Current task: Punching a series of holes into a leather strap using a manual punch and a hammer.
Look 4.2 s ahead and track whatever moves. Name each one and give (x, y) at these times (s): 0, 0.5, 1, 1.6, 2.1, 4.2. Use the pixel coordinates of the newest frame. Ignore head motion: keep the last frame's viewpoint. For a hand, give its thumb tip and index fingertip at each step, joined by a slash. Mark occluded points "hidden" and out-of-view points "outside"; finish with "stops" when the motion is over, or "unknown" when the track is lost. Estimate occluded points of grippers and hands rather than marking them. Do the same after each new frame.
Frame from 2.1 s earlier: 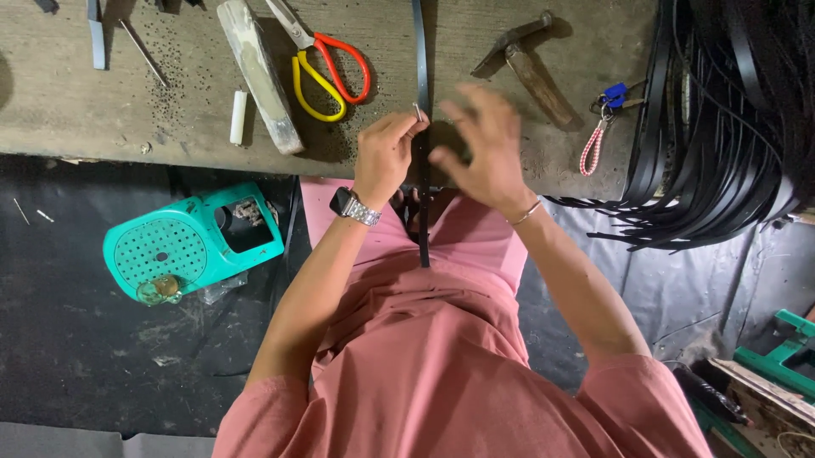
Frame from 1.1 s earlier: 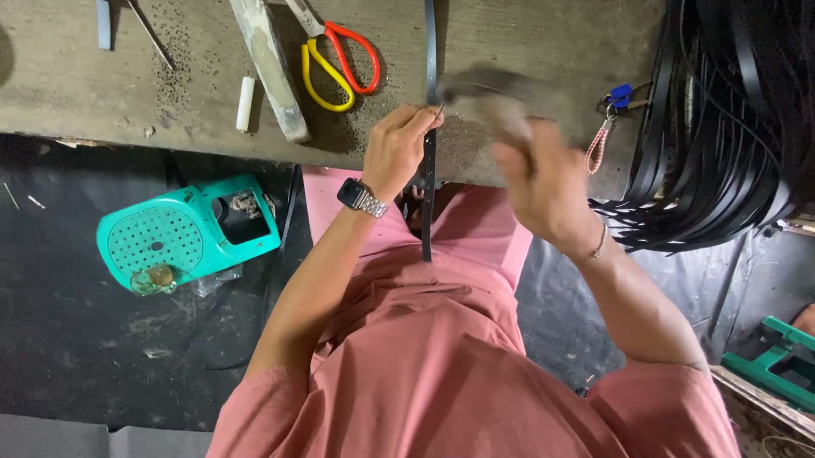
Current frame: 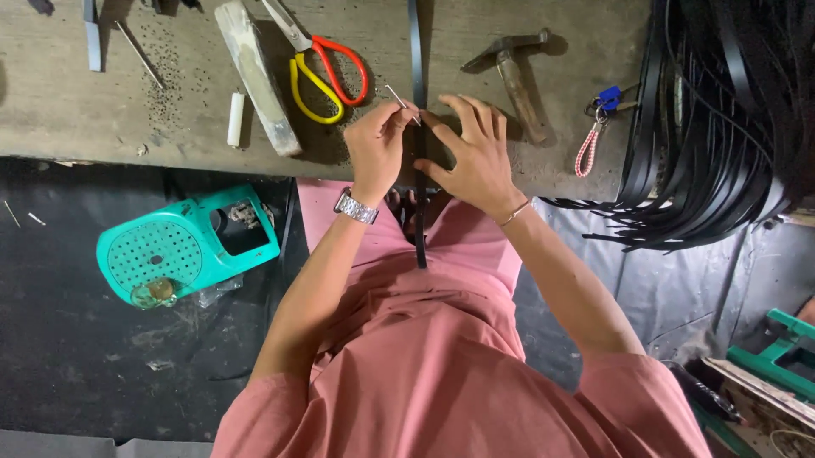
wooden-handled hammer: (514, 79) (514, 79) (514, 79) (515, 79) (505, 114) (501, 99)
thin metal hole punch: (402, 104) (413, 111) (417, 117) (424, 122) (426, 122) (414, 127)
left hand: (409, 105)/(413, 116) (417, 117)/(423, 124) (409, 124)/(424, 127) (411, 128)/(424, 131) (413, 128)/(426, 133) (422, 139)/(425, 132)
right hand: (412, 163)/(425, 117) (412, 167)/(426, 125) (412, 167)/(425, 122) (520, 101)/(532, 92) (512, 153)/(518, 148) (542, 207)/(545, 204)

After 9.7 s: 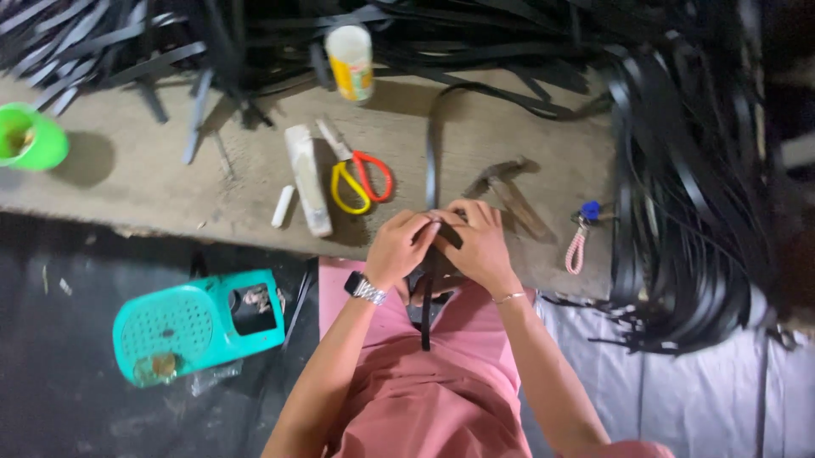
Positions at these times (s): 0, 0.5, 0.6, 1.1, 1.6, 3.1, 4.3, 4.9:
thin metal hole punch: (434, 220) (437, 218) (437, 219) (437, 219) (433, 222) (391, 201) (413, 207) (416, 210)
left hand: (435, 226)/(434, 225) (438, 224)/(434, 225) (439, 224)/(435, 225) (440, 222)/(437, 223) (431, 225)/(429, 225) (407, 208)/(409, 211) (418, 205)/(422, 211) (423, 210)/(429, 212)

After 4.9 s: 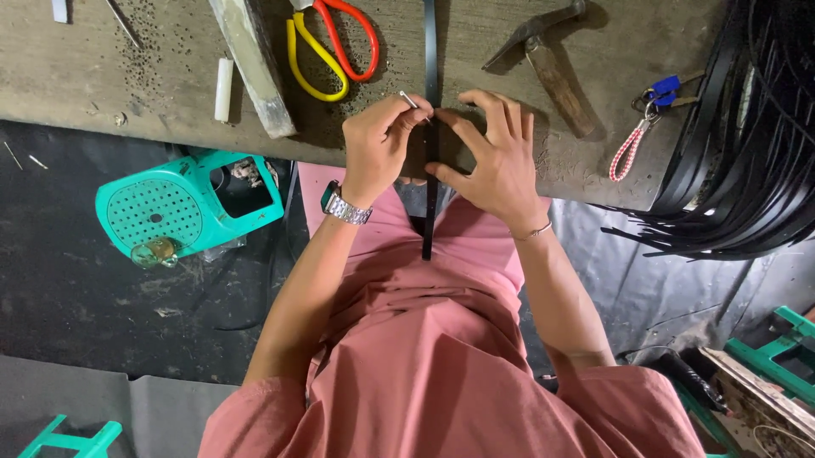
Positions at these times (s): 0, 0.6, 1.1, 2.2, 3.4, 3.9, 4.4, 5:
thin metal hole punch: (415, 107) (422, 110) (425, 110) (439, 118) (440, 112) (440, 115) (441, 117) (446, 119)
left hand: (424, 106)/(434, 110) (425, 109)/(434, 121) (422, 111)/(435, 120) (434, 122)/(438, 124) (431, 127)/(440, 124) stops
right hand: (425, 163)/(440, 115) (426, 163)/(440, 117) (424, 165)/(442, 118) (424, 167)/(448, 128) (432, 161)/(447, 134) (431, 162)/(446, 134) (433, 162)/(449, 139) (539, 112)/(571, 84)

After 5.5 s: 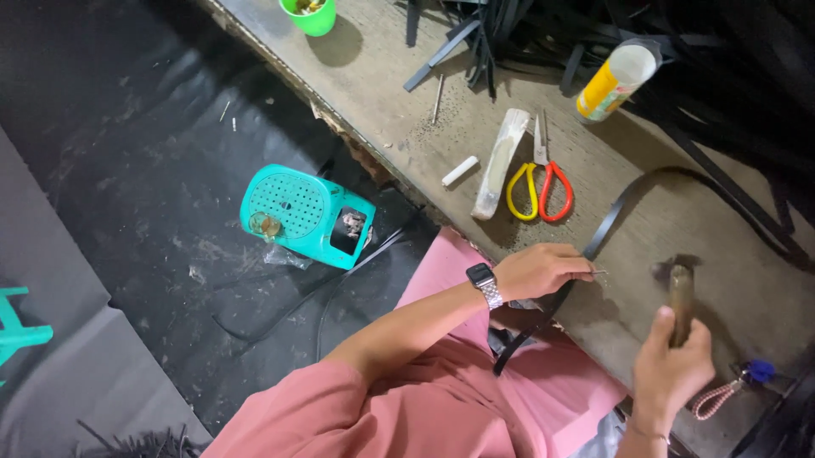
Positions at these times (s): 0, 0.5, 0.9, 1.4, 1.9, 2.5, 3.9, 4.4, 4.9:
wooden-handled hammer: (680, 305) (661, 316) (655, 312) (656, 312) (650, 312) (651, 312) (646, 306) (660, 306) (696, 296)
left hand: (585, 275)/(591, 276) (584, 275)/(591, 276) (582, 273)/(593, 276) (585, 277)/(588, 280) (583, 273)/(588, 280) (580, 273)/(589, 278) (590, 270)/(582, 278) (589, 272)/(586, 277) (600, 267)/(596, 269)
right hand: (670, 314)/(679, 325) (648, 343)/(646, 352) (644, 342)/(654, 346) (644, 342)/(653, 347) (639, 339)/(652, 336) (642, 339)/(658, 336) (641, 332)/(653, 330) (655, 328)/(660, 332) (620, 287)/(633, 273)

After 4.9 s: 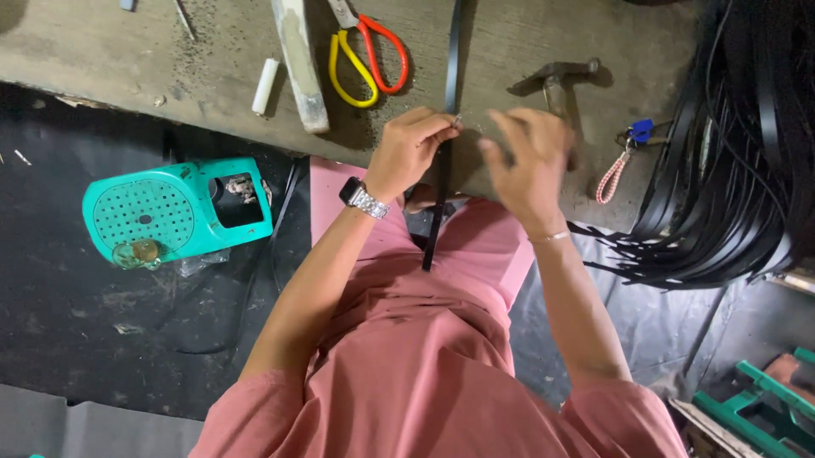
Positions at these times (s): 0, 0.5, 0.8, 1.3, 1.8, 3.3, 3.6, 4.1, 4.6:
thin metal hole punch: (455, 121) (438, 95) (442, 103) (446, 103) (449, 108) (455, 120) (456, 114) (433, 82) (444, 88)
left hand: (461, 128)/(458, 133) (443, 92)/(448, 102) (447, 101)/(452, 107) (451, 102)/(456, 107) (456, 113)/(456, 121) (451, 124)/(453, 130) (448, 121)/(451, 131) (438, 84)/(445, 97) (445, 87)/(454, 92)
right hand: (490, 136)/(495, 115) (447, 156)/(458, 122) (445, 157)/(458, 121) (445, 157)/(460, 121) (447, 154)/(471, 118) (554, 120)/(575, 104) (508, 130)/(518, 110) (446, 145)/(463, 112) (448, 144)/(463, 112)

